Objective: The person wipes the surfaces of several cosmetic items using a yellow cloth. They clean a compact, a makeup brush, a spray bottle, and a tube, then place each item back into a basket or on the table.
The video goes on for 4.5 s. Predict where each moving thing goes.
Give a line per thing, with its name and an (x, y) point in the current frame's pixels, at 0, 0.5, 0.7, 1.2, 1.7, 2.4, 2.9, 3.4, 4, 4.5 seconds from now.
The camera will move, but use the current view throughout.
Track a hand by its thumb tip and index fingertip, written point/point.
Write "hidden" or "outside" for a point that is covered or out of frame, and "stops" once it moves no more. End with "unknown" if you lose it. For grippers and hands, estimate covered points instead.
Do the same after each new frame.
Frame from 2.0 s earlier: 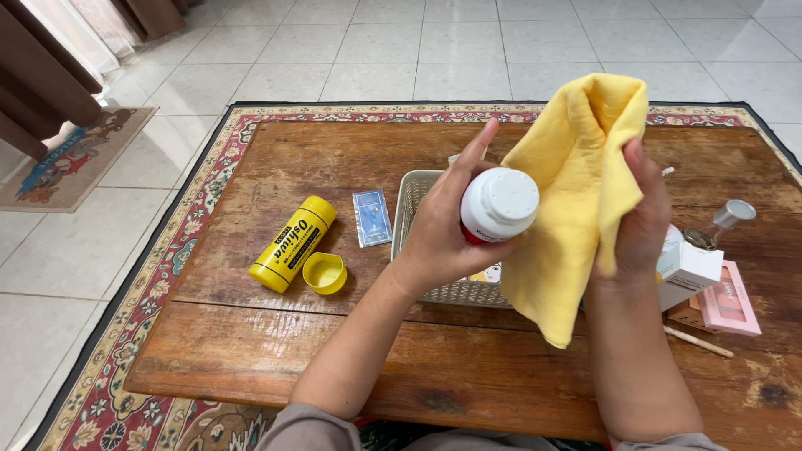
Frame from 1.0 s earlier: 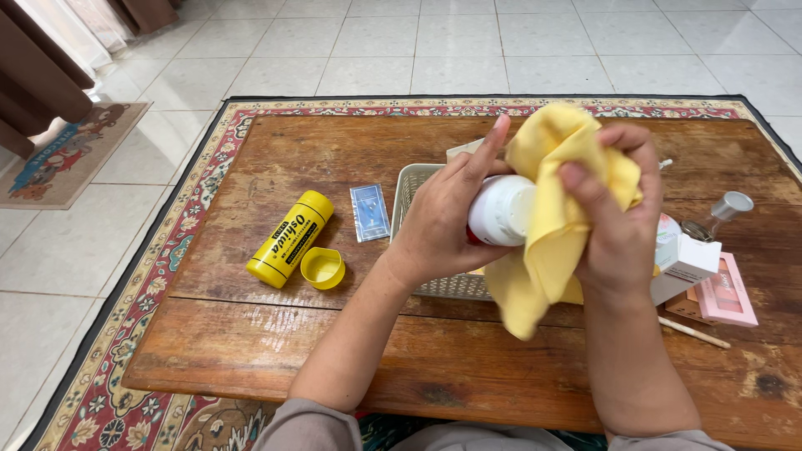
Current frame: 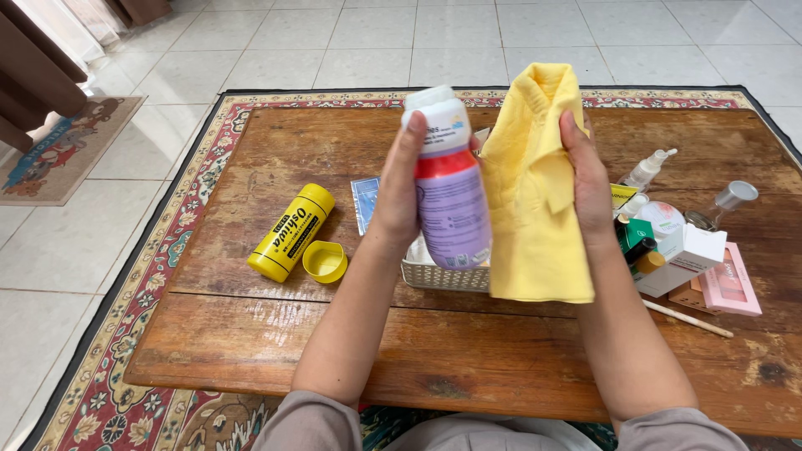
yellow cloth: (536, 188) (505, 180) (484, 217) (498, 169) (478, 194) (516, 173) (464, 166) (523, 184) (497, 276) (512, 272)
purple bottle with white cap: (447, 182) (454, 171) (421, 168) (430, 178) (430, 174) (429, 165) (420, 156) (439, 184) (419, 213) (420, 190)
left hand: (417, 119)/(456, 122) (409, 128)/(438, 108) (355, 119)/(416, 114) (347, 144)/(411, 132) (366, 120)/(428, 127) (381, 127)/(391, 123) (416, 135)/(414, 125) (343, 139)/(405, 120) (427, 245)/(402, 164) (385, 175)/(399, 127)
right hand: (565, 118)/(549, 99) (505, 144)/(498, 129) (486, 164)/(471, 131) (526, 161)/(508, 154) (482, 235)/(512, 171) (538, 142)/(540, 138) (447, 185)/(478, 148) (524, 156)/(498, 121) (486, 171)/(442, 180) (497, 185)/(485, 177)

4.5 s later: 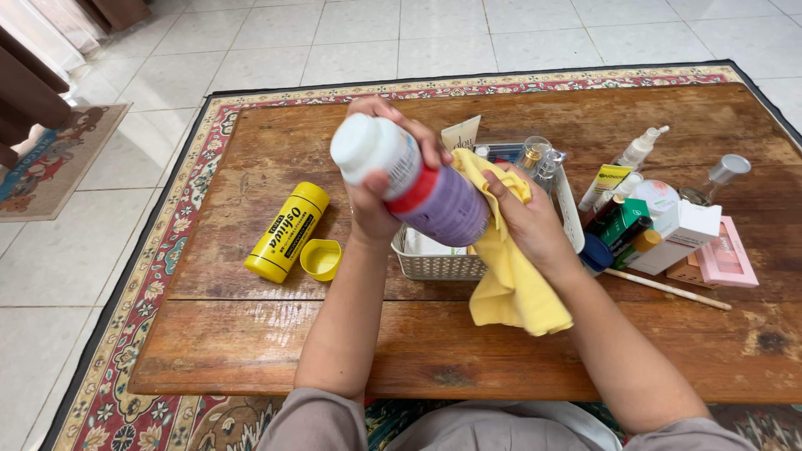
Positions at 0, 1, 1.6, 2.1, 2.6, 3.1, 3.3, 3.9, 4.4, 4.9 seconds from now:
yellow cloth: (511, 263) (520, 319) (520, 319) (520, 319) (520, 319) (475, 327) (469, 332) (465, 333) (532, 303) (500, 312)
purple bottle with white cap: (416, 185) (548, 249) outside outside outside stops
Glow Spa lotion tube: (461, 137) (461, 137) (461, 137) (461, 137) (461, 137) (461, 137) (461, 137) (462, 162) (438, 144) (478, 211)
left hand: (381, 172)/(392, 121) (543, 210)/(558, 177) (560, 215)/(555, 209) (562, 210)/(556, 203) (546, 199)/(541, 196) (470, 143)/(467, 141) (464, 141)/(439, 114) (457, 142)/(447, 142) (402, 108)/(398, 98) (432, 154)/(446, 141)
right hand: (493, 176)/(480, 169) (509, 294)/(568, 230) outside (764, 222)/outside (770, 283)/(775, 266) (477, 350)/(477, 321) (473, 356)/(483, 330) (470, 357)/(476, 331) (535, 314)/(575, 288) (552, 228)/(513, 190)

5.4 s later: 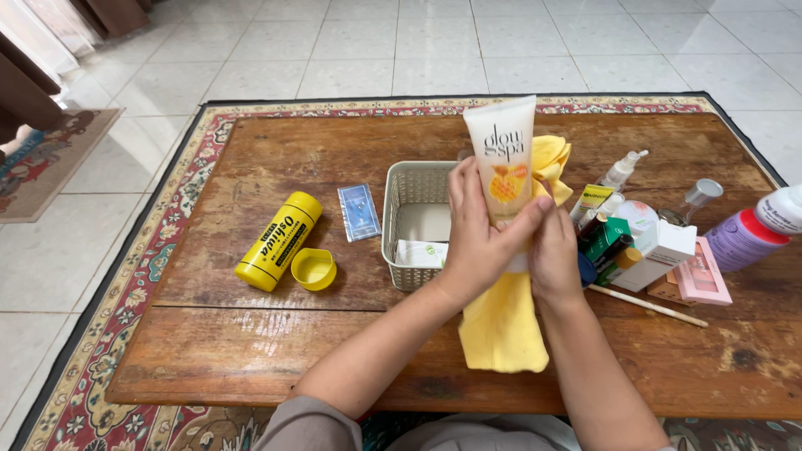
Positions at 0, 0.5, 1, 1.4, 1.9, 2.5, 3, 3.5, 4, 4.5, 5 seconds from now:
yellow cloth: (508, 301) (493, 279) (524, 175) (565, 154) (545, 160) (531, 172) (569, 159) (590, 149) (565, 156) (493, 205) (520, 230)
Glow Spa lotion tube: (504, 178) (455, 154) (510, 162) (482, 160) (506, 191) (494, 203) (503, 178) (507, 178) (515, 214) (483, 148) (460, 177)
left hand: (534, 197)/(489, 159) (480, 160)/(466, 138) (522, 203)/(509, 159) (499, 201)/(492, 153) (510, 219)/(514, 155) (508, 228)/(516, 188) (514, 218)/(512, 165) (527, 215)/(515, 161) (536, 238)/(532, 176) (450, 147)/(473, 129) (442, 142)/(481, 146)
right hand: (549, 197)/(521, 187) (524, 244)/(536, 206) (518, 162)/(531, 137) (612, 111)/(581, 87) (581, 114)/(559, 98) (546, 136)/(542, 120) (588, 134)/(592, 99) (639, 115)/(626, 95) (591, 138)/(603, 133) (489, 224)/(492, 165) (538, 189)/(582, 138)

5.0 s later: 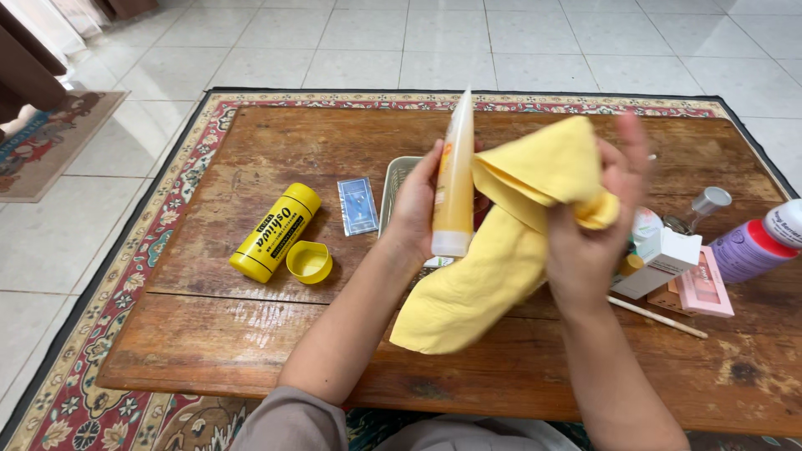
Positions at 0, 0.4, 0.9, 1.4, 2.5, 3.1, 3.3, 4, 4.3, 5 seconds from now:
yellow cloth: (511, 232) (481, 278) (476, 282) (493, 278) (508, 265) (576, 258) (547, 251) (553, 281) (551, 268) (503, 289)
Glow Spa lotion tube: (455, 175) (456, 173) (428, 191) (440, 197) (508, 179) (522, 205) (531, 222) (514, 237) (509, 209) (490, 192)
left hand: (438, 139)/(478, 145) (471, 155)/(473, 169) (413, 148)/(426, 165) (430, 157)/(444, 170) (491, 165)/(535, 169) (515, 178)/(532, 164) (536, 200)/(548, 173) (529, 210)/(548, 199) (502, 174)/(536, 174) (490, 165)/(500, 140)
right hand: (530, 190)/(577, 140) (443, 269)/(482, 210) (451, 289)/(489, 251) (486, 257)/(510, 243) (480, 260)/(504, 218) (658, 222)/(636, 181) (565, 223)/(587, 174) (641, 189)/(603, 190) (659, 208)/(624, 194) (490, 243)/(516, 205)

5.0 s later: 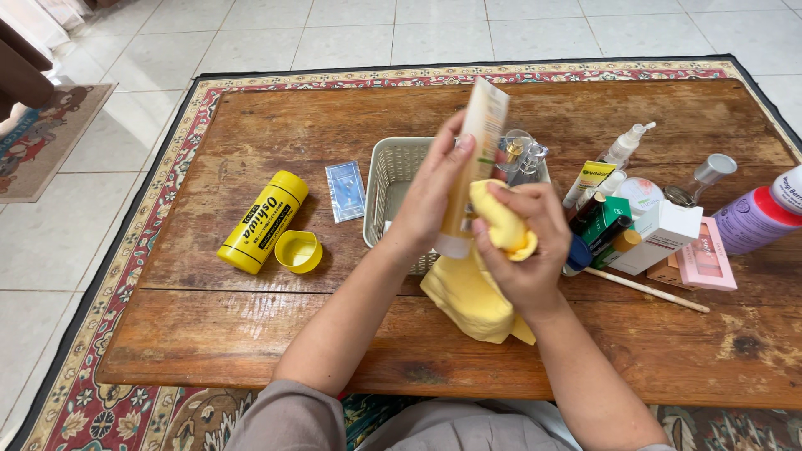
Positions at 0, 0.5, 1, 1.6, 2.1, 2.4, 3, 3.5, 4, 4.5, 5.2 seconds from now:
yellow cloth: (486, 269) (484, 273) (479, 293) (499, 270) (479, 263) (460, 278) (466, 271) (481, 261) (466, 278) (468, 270) (491, 289)
Glow Spa lotion tube: (471, 169) (475, 146) (465, 152) (436, 138) (488, 147) (455, 141) (445, 171) (429, 177) (416, 174) (430, 139) (455, 160)
left hand: (467, 140)/(480, 113) (463, 142)/(469, 116) (495, 176)/(471, 125) (423, 123)/(459, 131) (469, 143)/(504, 143) (430, 120)/(473, 130) (440, 142)/(458, 156) (425, 148)/(442, 158) (418, 150)/(425, 153) (442, 147)/(433, 135) (432, 133)/(474, 131)
right hand: (473, 223)/(496, 181) (494, 246)/(501, 167) (527, 246)/(501, 165) (577, 213)/(548, 154) (460, 229)/(506, 161) (458, 272)/(448, 230) (443, 248)/(473, 220) (489, 221)/(532, 190) (473, 223)/(508, 206) (475, 210)/(509, 185) (511, 186)/(502, 174)

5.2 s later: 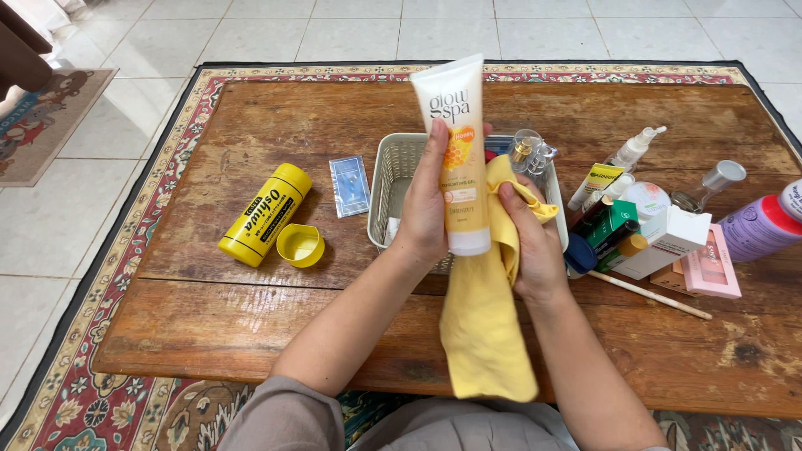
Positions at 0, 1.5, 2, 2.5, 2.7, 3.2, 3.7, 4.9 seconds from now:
yellow cloth: (491, 288) (481, 264) (494, 289) (479, 296) (478, 298) (489, 276) (489, 279) (506, 262)
Glow Spa lotion tube: (460, 157) (485, 200) (429, 153) (456, 159) (461, 166) (490, 185) (507, 189) (468, 214)
left hand: (437, 128)/(479, 128) (491, 151)/(514, 162) (414, 109)/(446, 121) (468, 142)/(476, 154) (457, 129)/(482, 161) (470, 150)/(495, 141) (507, 178)/(518, 149) (474, 212)/(485, 191)
right hand: (516, 185)/(506, 172) (506, 201)/(531, 163) (516, 213)/(518, 203) (457, 236)/(480, 206) (458, 244)/(481, 214) (517, 232)/(533, 171) (546, 191)/(538, 183) (528, 164)/(524, 142)

